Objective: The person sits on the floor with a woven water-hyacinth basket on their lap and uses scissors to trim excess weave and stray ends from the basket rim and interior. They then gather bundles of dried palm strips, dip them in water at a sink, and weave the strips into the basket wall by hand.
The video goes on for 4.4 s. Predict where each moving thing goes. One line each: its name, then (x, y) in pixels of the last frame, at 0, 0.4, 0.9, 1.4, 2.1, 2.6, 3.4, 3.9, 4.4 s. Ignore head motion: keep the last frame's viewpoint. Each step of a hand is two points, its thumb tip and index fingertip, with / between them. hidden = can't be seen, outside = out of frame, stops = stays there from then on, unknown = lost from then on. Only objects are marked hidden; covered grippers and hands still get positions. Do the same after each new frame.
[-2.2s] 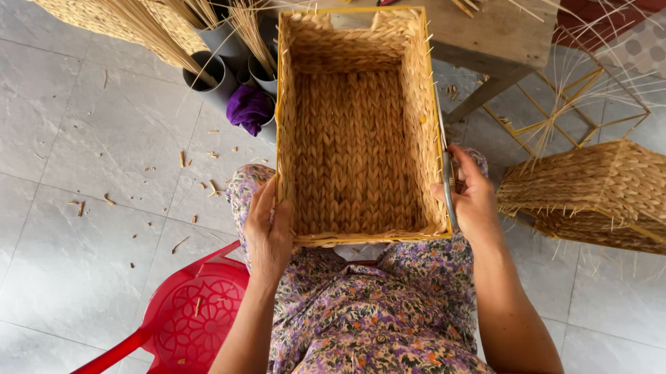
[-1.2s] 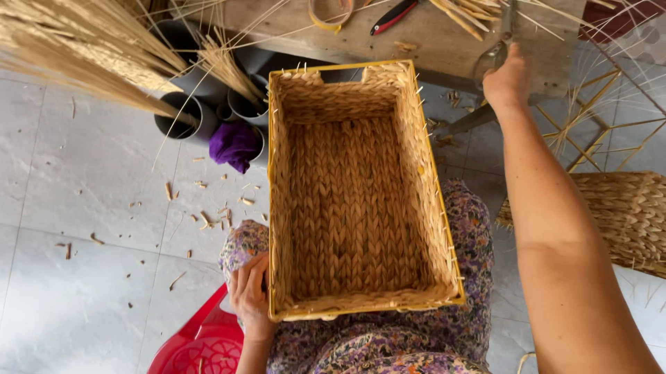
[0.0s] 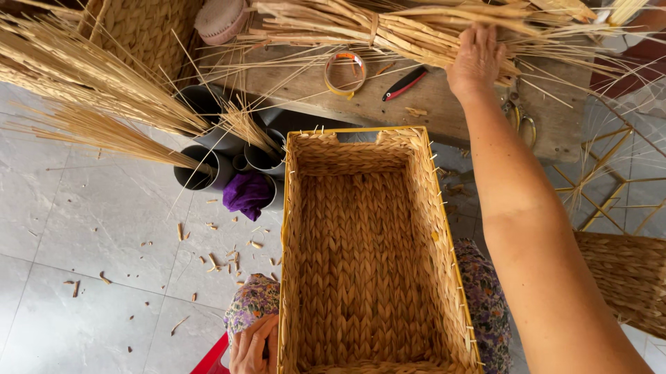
large tied bundle of dried strips: (390, 29) (474, 31) (508, 53) (373, 196) (293, 197) (306, 211) (231, 196) (306, 216) (321, 205)
small bunch of dried strips: hidden hidden hidden hidden (429, 273) outside (620, 262) (504, 280) (427, 249)
left hand: (272, 326)/(272, 316) (271, 326)/(270, 315) (246, 291)/(240, 279) (407, 219)/(405, 177) (308, 203)/(309, 180) (320, 227)/(320, 198) (227, 208)/(241, 190) (325, 250)/(327, 207) (343, 234)/(337, 190)
right hand: (440, 61)/(463, 17) (486, 24)/(490, 24) (551, 165)/(527, 154) (497, 301)/(486, 272) (501, 360)/(503, 361) outside/(631, 373) (627, 363)/(621, 357) (465, 354)/(471, 333) (428, 328)/(434, 317)

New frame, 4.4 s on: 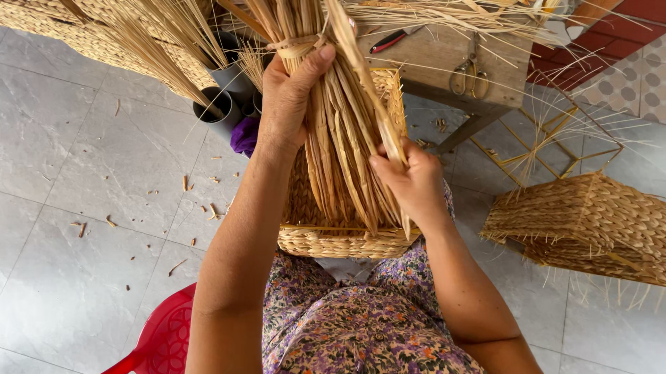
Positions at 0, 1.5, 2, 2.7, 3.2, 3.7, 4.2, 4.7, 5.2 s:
large tied bundle of dried strips: (309, 68) (244, 59) (290, 64) (290, 69) (294, 75) (273, 71) (293, 77) (281, 76) (297, 78)
small bunch of dried strips: (375, 104) (586, 143) (373, 99) (464, 98) (422, 103) (469, 127) (430, 125) (434, 116) (466, 125)
left hand: (319, 53)/(318, 43) (236, 37)/(248, 37) (299, 50)/(305, 51) (300, 50)/(311, 51) (307, 57)/(316, 60) (284, 48)/(290, 52) (317, 59)/(321, 41) (308, 70)/(320, 62) (320, 75)/(320, 68)
right hand: (376, 162)/(380, 159) (526, 192)/(518, 180) (392, 165)/(393, 152) (434, 171)/(432, 157) (408, 172)/(406, 171) (447, 194)/(437, 192) (411, 200)/(407, 197) (418, 186)/(408, 185) (445, 189)/(429, 186)

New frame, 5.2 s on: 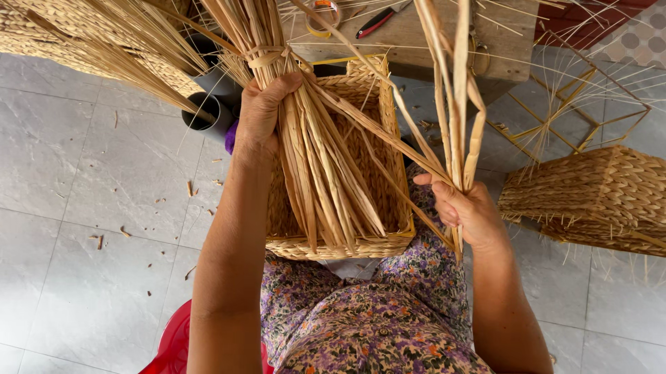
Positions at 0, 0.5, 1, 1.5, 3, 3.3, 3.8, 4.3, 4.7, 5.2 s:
large tied bundle of dried strips: (278, 78) (266, 78) (217, 15) hidden hidden outside stops
small bunch of dried strips: (458, 114) (544, 132) (525, 178) (534, 149) (516, 127) (510, 132) (425, 137) (514, 106) (572, 210) outside
left hand: (295, 79)/(296, 70) (283, 75)/(281, 69) outside unknown
right hand: (440, 184)/(423, 181) (509, 176)/(484, 177) (489, 196)/(473, 196) (476, 190)/(460, 189) (470, 170)/(464, 165) (466, 182)/(461, 179) (427, 185)/(425, 182) (502, 151)/(495, 170) (545, 244)/(524, 251) outside

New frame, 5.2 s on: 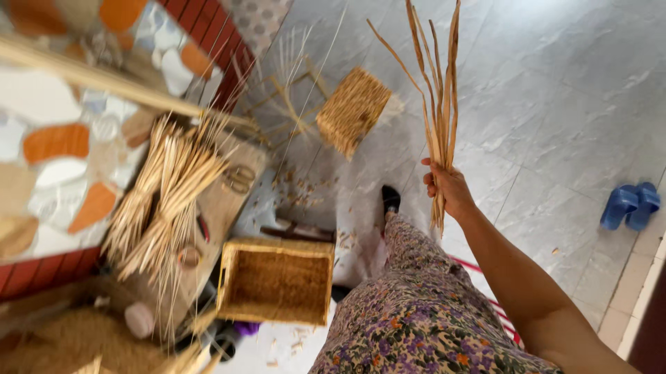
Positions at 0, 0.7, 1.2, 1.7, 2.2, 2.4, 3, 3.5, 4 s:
small bunch of dried strips: (441, 114) (602, 102) outside outside outside outside outside outside outside
left hand: (326, 274)/(336, 252) (507, 46)/(527, 38) outside outside outside outside outside outside outside
right hand: (432, 161)/(422, 162) (569, 124)/(553, 126) outside outside outside outside outside outside outside

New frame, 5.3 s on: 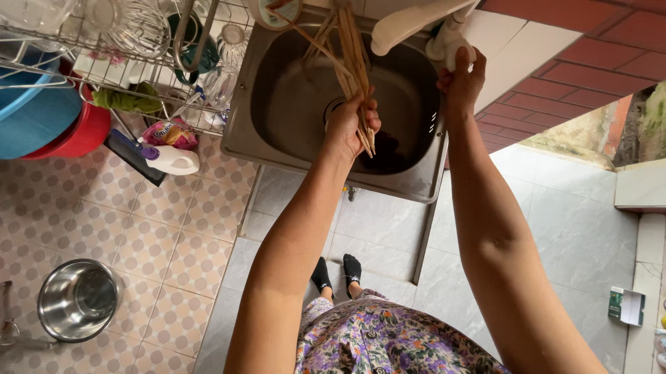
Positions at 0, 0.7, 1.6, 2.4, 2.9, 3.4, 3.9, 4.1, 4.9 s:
small bunch of dried strips: (351, 68) (353, 56) (355, 107) (248, 180) (252, 173) (218, 205) (261, 255) (249, 279) outside
white plastic faucet handle: (459, 54) (458, 55) (460, 57) (452, 43) (455, 41) hidden hidden hidden hidden
left hand: (359, 88)/(372, 89) (363, 74)/(374, 78) (358, 136)/(361, 149) (228, 214)/(244, 229) (246, 218)/(263, 220) (249, 248)/(261, 235) (275, 270)/(286, 258) (260, 288)/(276, 275) outside
right hand: (465, 47)/(464, 44) (457, 50)/(468, 39) (359, 109)/(357, 105) (438, 55)/(454, 40) (452, 39)/(463, 52) (420, 77)/(419, 75) (290, 284)/(286, 281) (274, 289)/(274, 294) (342, 264)/(348, 263)

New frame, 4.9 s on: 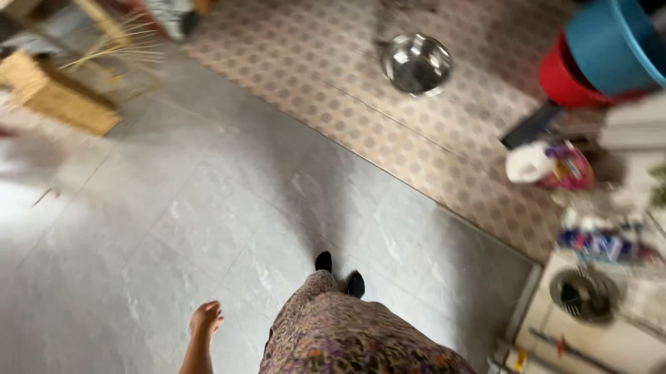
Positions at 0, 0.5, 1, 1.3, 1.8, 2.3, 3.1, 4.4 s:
small bunch of dried strips: (438, 141) (420, 56) (296, 135) (240, 170) outside outside outside outside
left hand: (223, 295)/(225, 294) (226, 277)/(224, 272) (146, 356)/(151, 356) (94, 284)/(99, 281) outside outside outside outside
right hand: (427, 338)/(426, 344) (442, 124)/(441, 122) (309, 218)/(315, 226) (232, 166)/(237, 175) outside outside outside outside

